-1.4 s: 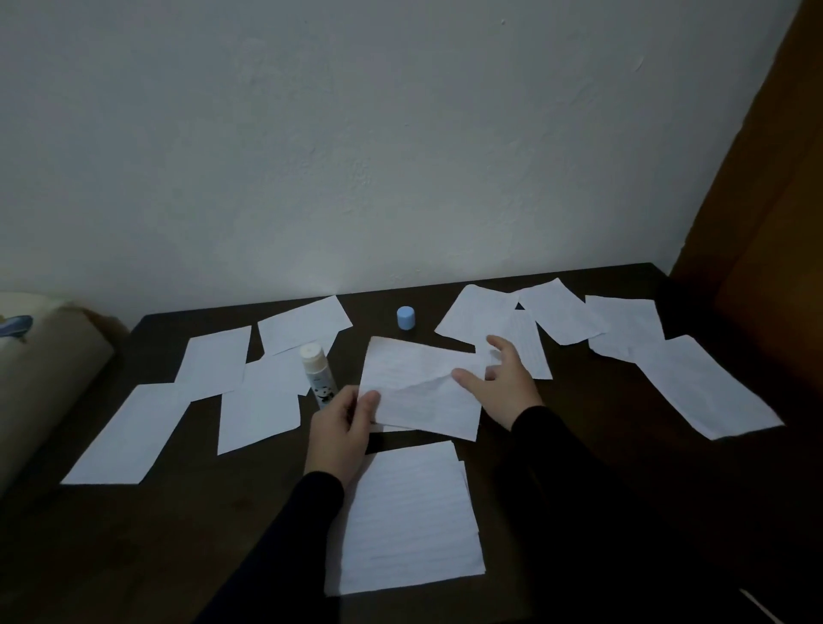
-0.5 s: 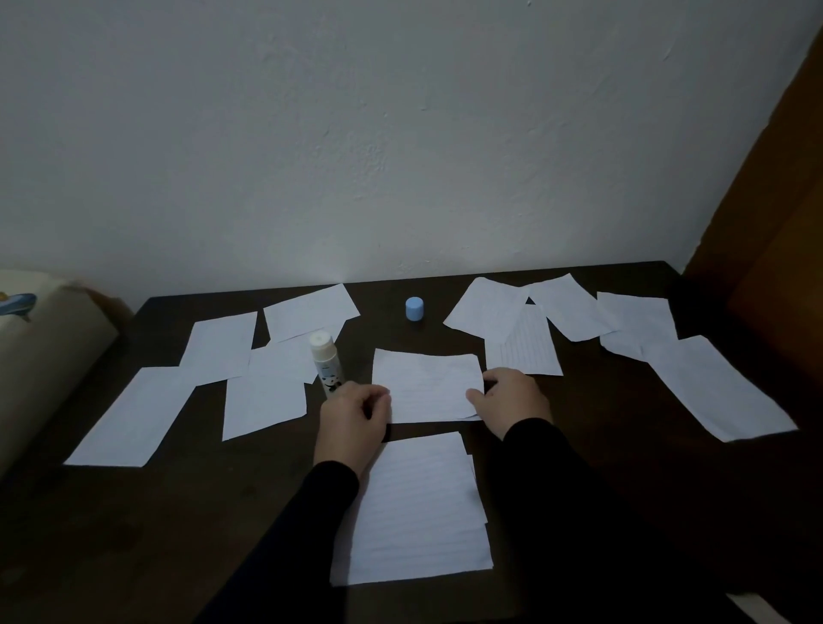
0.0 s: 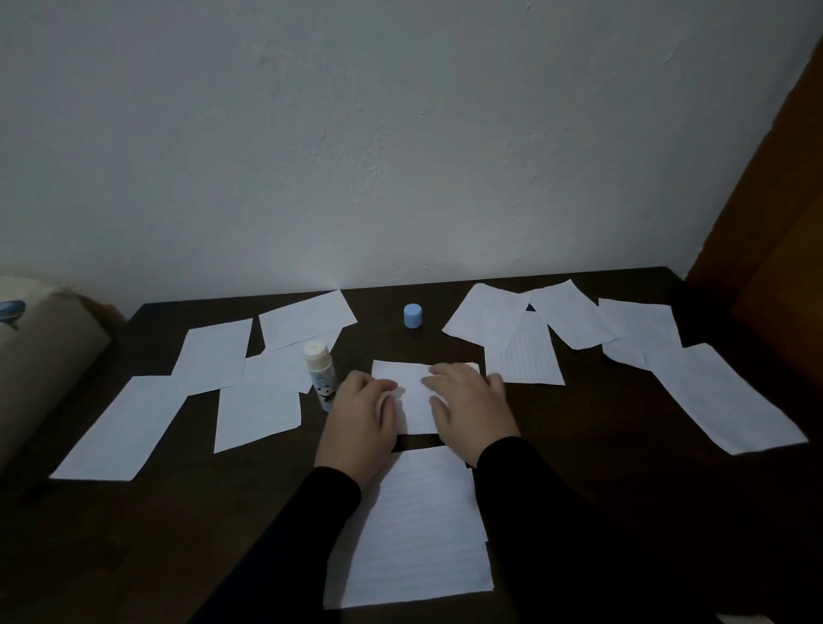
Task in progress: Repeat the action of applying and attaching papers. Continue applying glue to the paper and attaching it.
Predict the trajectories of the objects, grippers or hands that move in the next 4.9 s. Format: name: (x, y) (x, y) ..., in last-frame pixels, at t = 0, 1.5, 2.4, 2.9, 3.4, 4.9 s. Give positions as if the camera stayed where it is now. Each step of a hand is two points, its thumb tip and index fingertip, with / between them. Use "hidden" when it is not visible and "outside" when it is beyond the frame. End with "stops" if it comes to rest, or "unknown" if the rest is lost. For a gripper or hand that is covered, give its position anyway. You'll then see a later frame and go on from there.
glue stick: (321, 374) (321, 374) (322, 376) (321, 373) (307, 377) (176, 446)
white paper sheet: (422, 398) (428, 399) (425, 398) (425, 396) (418, 395) (402, 489)
left hand: (391, 389)/(394, 373) (421, 396)/(400, 367) (336, 405)/(325, 404) (341, 382)/(319, 361) (326, 384)/(305, 363) (211, 444)/(191, 415)
right hand: (428, 390)/(420, 366) (435, 400)/(444, 366) (444, 390)/(456, 364) (423, 406)/(465, 353) (446, 376)/(452, 349) (364, 476)/(365, 442)

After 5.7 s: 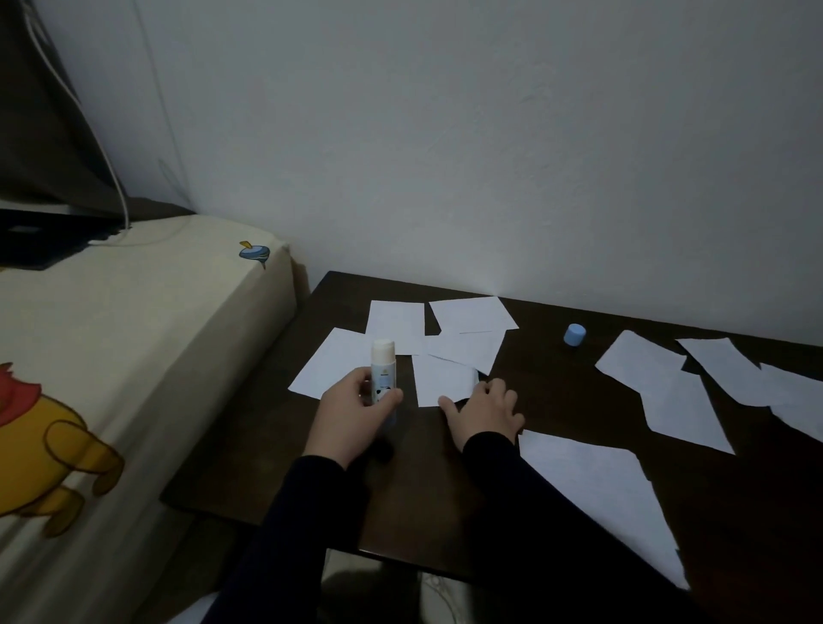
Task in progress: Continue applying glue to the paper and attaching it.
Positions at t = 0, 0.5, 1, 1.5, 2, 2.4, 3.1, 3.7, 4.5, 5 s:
glue stick: (385, 378) (394, 372) (475, 353) (546, 367) (574, 382) (586, 396) (509, 354) (598, 350) (515, 332) (545, 359)
white paper sheet: (445, 380) (454, 378) (564, 394) (567, 396) (556, 392) (554, 393) (563, 396) (562, 389) (576, 389) (579, 392)
left hand: (399, 387)/(376, 365) (410, 380)/(388, 359) (490, 362)/(467, 343) (559, 359)/(542, 359) (587, 385)/(580, 368) (597, 404)/(595, 387) (520, 365)/(514, 356) (609, 362)/(600, 348) (530, 343)/(520, 333) (564, 369)/(553, 355)
right hand: (446, 391)/(485, 380) (481, 402)/(489, 401) (604, 411)/(610, 385) (598, 403)/(598, 389) (588, 426)/(584, 392) (587, 431)/(586, 393) (587, 433)/(587, 395) (589, 431)/(584, 389) (585, 428)/(589, 393) (595, 411)/(584, 392)

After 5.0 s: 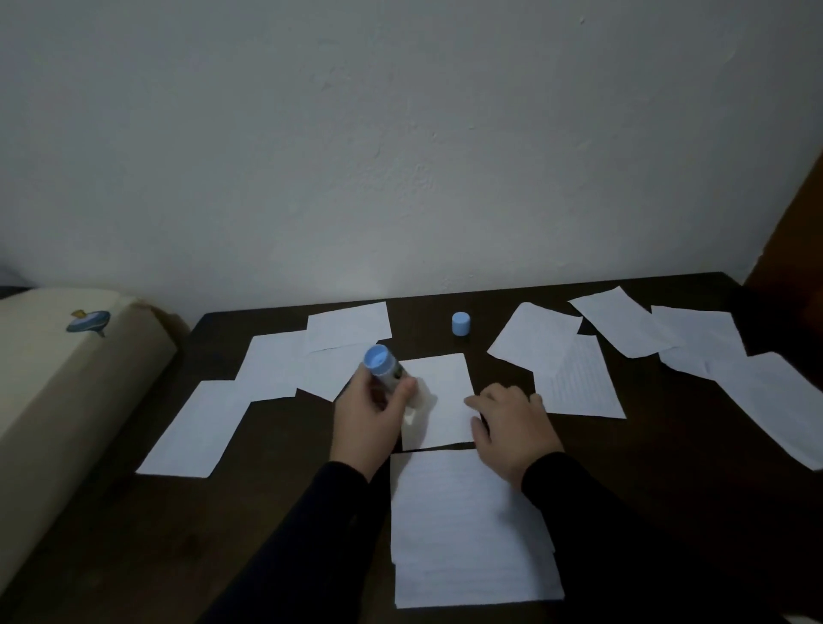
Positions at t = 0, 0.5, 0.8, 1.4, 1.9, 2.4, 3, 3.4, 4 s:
glue stick: (391, 374) (437, 394) (444, 400) (375, 373) (413, 359) (465, 339) (386, 323) (370, 378) (351, 386)
white paper sheet: (435, 400) (434, 396) (435, 394) (435, 400) (444, 409) (447, 414) (442, 405) (471, 398) (459, 406)
left hand: (412, 380)/(400, 367) (461, 401)/(451, 385) (457, 412)/(453, 391) (396, 383)/(383, 376) (429, 370)/(415, 347) (472, 359)/(463, 330) (395, 332)/(355, 288) (387, 386)/(370, 361) (364, 379)/(329, 361)
right hand: (466, 411)/(461, 390) (468, 423)/(457, 395) (467, 424)/(455, 394) (462, 430)/(455, 400) (450, 426)/(451, 390) (451, 427)/(455, 399) (455, 424)/(461, 389) (445, 421)/(467, 392) (449, 415)/(465, 393)

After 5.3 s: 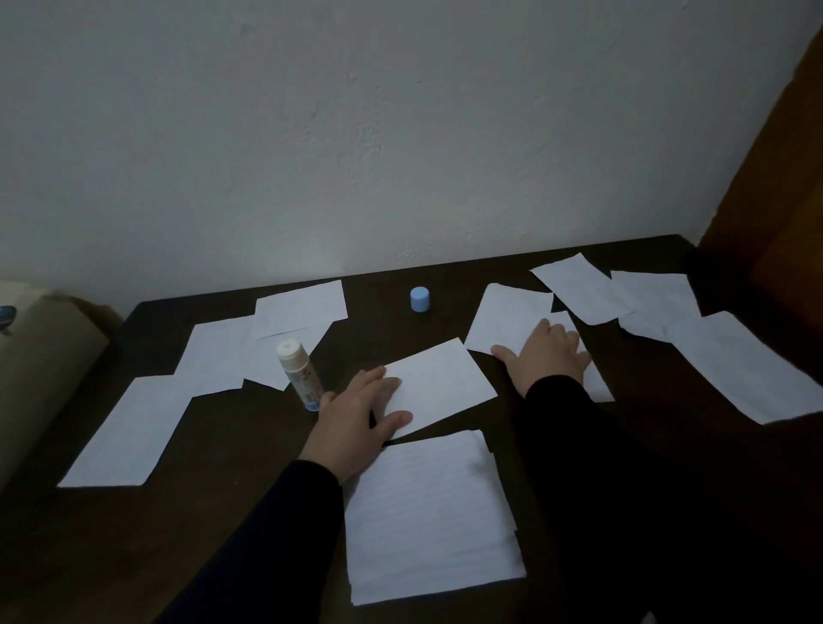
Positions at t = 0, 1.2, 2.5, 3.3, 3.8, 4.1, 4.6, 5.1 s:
white paper sheet: (433, 387) (427, 404) hidden hidden hidden hidden hidden hidden
white paper sheet: (509, 320) (411, 340) (430, 387) (423, 381) (420, 383) (423, 382) (426, 381) (420, 386)
left hand: (409, 407)/(399, 371) (389, 366)/(362, 339) (394, 393)/(389, 387) (410, 386)/(389, 359) (422, 386)/(419, 354) (414, 382)/(389, 352) (391, 417)/(392, 404) (324, 395)/(274, 373)
right hand: (498, 345)/(547, 328) (464, 331)/(459, 277) (471, 366)/(483, 343) (433, 381)/(436, 348) (429, 384)/(421, 351) (433, 376)/(440, 344) (449, 398)/(469, 360) (416, 387)/(443, 334)

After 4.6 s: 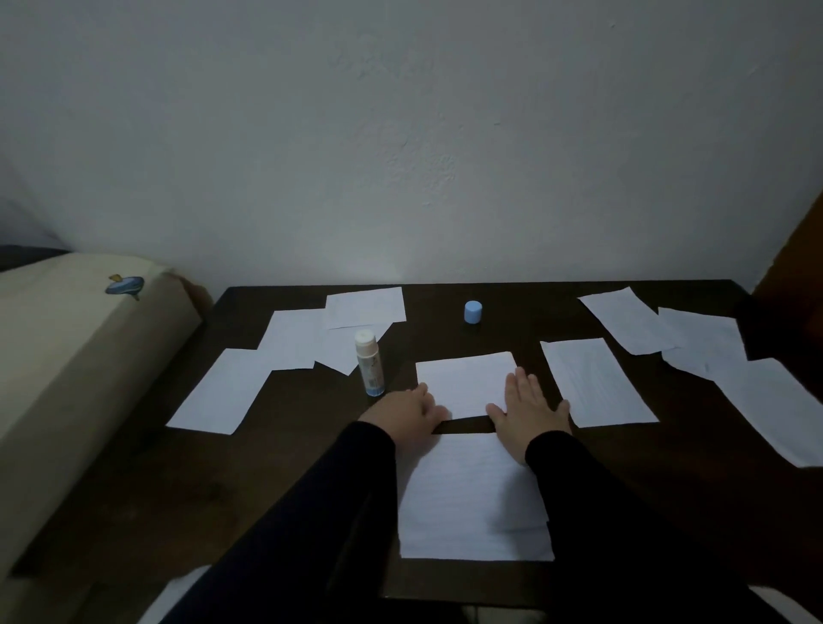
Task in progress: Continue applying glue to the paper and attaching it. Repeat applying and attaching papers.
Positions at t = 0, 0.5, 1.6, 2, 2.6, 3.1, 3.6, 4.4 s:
glue stick: (370, 364) (370, 364) (388, 364) (416, 369) (403, 359) (356, 335) (299, 320) (317, 324)
white paper sheet: (468, 385) (461, 389) (479, 464) stops
lined white paper sheet: (597, 382) (597, 382) (597, 382) (586, 379) (539, 368) (555, 368) stops
white paper sheet: (341, 346) (341, 346) (341, 346) (341, 346) (341, 346) (341, 346) (355, 342) (394, 362)
left hand: (438, 409)/(438, 399) (383, 381)/(341, 358) (399, 374)/(386, 356) (426, 384)/(414, 361) (413, 375)/(402, 353) (368, 341)/(350, 328) (303, 317)/(291, 314) (324, 324)/(309, 318)
right hand: (489, 402)/(510, 370) (460, 387)/(488, 344) (510, 405)/(533, 371) (579, 397)/(616, 388) (542, 385)/(559, 369) (445, 371)/(446, 351) (332, 383)/(343, 356) (403, 368)/(400, 331)

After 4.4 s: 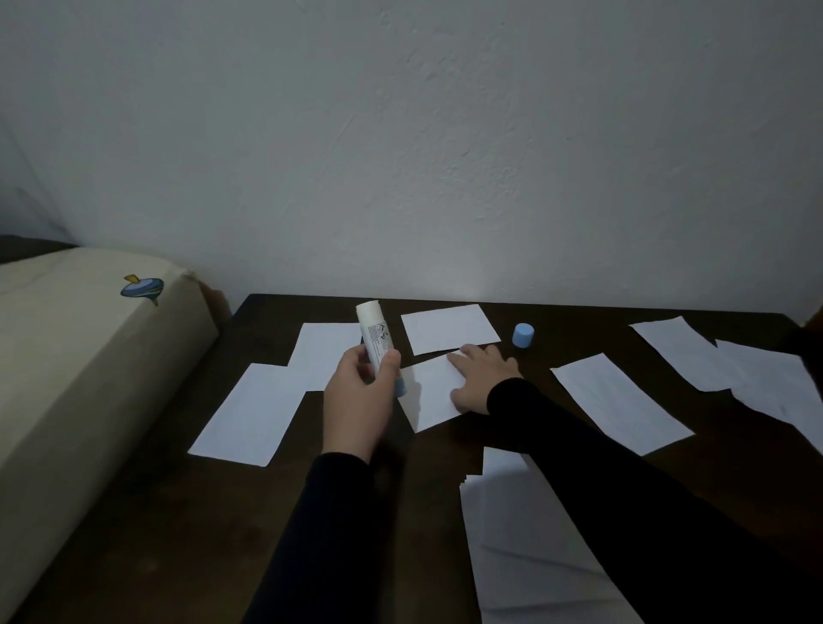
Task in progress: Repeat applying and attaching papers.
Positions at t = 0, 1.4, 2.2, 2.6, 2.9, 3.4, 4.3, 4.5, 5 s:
glue stick: (381, 346) (548, 398) (460, 388) (462, 363) (521, 313) (544, 354) (440, 339) (447, 355) (450, 359)
white paper sheet: (444, 389) (493, 415) (501, 416) (511, 417) (531, 414) (498, 415) (504, 414) (500, 411) (516, 400)
left hand: (391, 347)/(367, 338) (569, 403)/(557, 390) (476, 395)/(463, 380) (480, 366)/(457, 350) (541, 327)/(512, 295) (551, 368)/(539, 341) (457, 351)/(431, 322) (466, 365)/(436, 335) (468, 368)/(442, 336)
right hand: (456, 396)/(449, 354) (550, 443)/(540, 406) (549, 445)/(540, 408) (547, 445)/(535, 406) (544, 444)/(533, 408) (547, 443)/(540, 406) (528, 437)/(544, 414) (532, 411)/(532, 380) (503, 436)/(552, 414)

